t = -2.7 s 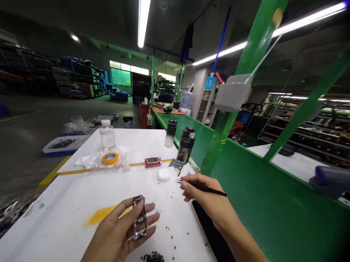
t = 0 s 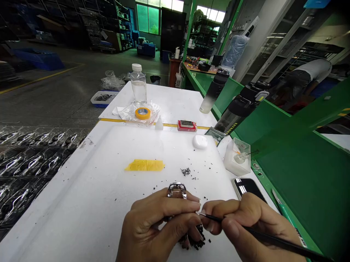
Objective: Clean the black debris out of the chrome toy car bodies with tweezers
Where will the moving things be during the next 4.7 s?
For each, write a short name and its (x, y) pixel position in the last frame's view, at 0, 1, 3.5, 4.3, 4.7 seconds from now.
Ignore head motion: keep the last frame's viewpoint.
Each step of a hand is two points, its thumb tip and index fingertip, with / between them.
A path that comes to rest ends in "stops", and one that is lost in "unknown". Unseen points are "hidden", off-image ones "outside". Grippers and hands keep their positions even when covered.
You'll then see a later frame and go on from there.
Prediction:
black tweezers: hidden (243, 216) hidden (227, 228) (226, 229)

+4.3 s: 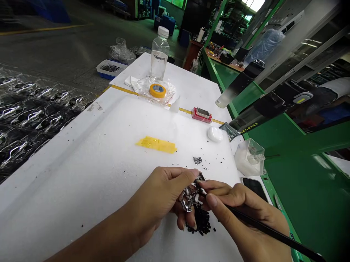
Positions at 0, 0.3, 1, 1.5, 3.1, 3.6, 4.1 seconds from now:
chrome toy car body: (191, 193) (190, 193) (195, 193) (197, 193) (194, 194) (198, 184) (214, 189)
black tweezers: (257, 223) (255, 224) (292, 218) hidden hidden (330, 175) (324, 246)
left hand: (201, 168)/(207, 198) (201, 167)/(207, 197) (199, 170)/(211, 173) (195, 171)/(207, 166) (199, 172)/(201, 170) (200, 173)/(195, 161) (219, 180)/(205, 175)
right hand: (208, 195)/(216, 211) (205, 195)/(213, 210) (260, 206)/(273, 207) outside/(347, 131) unknown

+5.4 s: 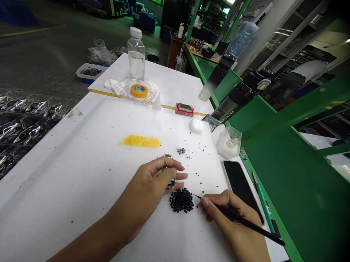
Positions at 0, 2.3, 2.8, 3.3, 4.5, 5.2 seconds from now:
chrome toy car body: (170, 173) (188, 181) (188, 180) (185, 216) (188, 211) (173, 163)
black tweezers: (238, 218) hidden hidden (220, 146) (166, 131) (231, 196)
left hand: (178, 164)/(184, 171) (195, 200)/(207, 194) (190, 197)/(207, 191) (196, 184)/(206, 200) (193, 181)/(201, 185) (170, 157)/(167, 147)

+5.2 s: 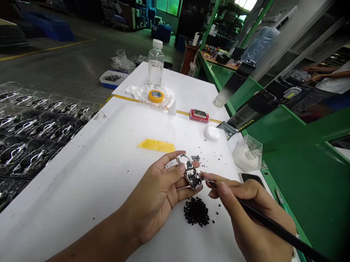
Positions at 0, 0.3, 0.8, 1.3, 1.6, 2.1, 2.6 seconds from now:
black tweezers: (260, 218) (258, 217) (253, 216) (251, 217) (245, 218) (247, 217) (244, 216)
right hand: (218, 186)/(223, 201) (214, 185)/(220, 199) (209, 185)/(213, 192) (207, 188)/(210, 190) (205, 189)/(210, 191) (208, 187)/(212, 193) (206, 187)/(208, 192)

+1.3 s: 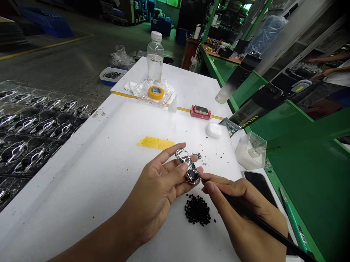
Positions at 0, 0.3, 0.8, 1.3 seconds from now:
black tweezers: (256, 218) (248, 220) (251, 218) (247, 217)

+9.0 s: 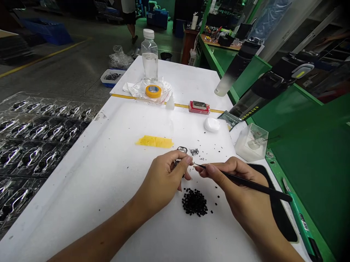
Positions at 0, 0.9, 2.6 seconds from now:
chrome toy car body: (180, 159) (184, 168) (188, 183)
black tweezers: (242, 182) (255, 201) (239, 153)
left hand: (194, 156)/(194, 167) (198, 156)/(204, 161) (193, 161)/(197, 161)
right hand: (207, 167)/(211, 174) (208, 177)/(213, 181) (189, 142)/(196, 150)

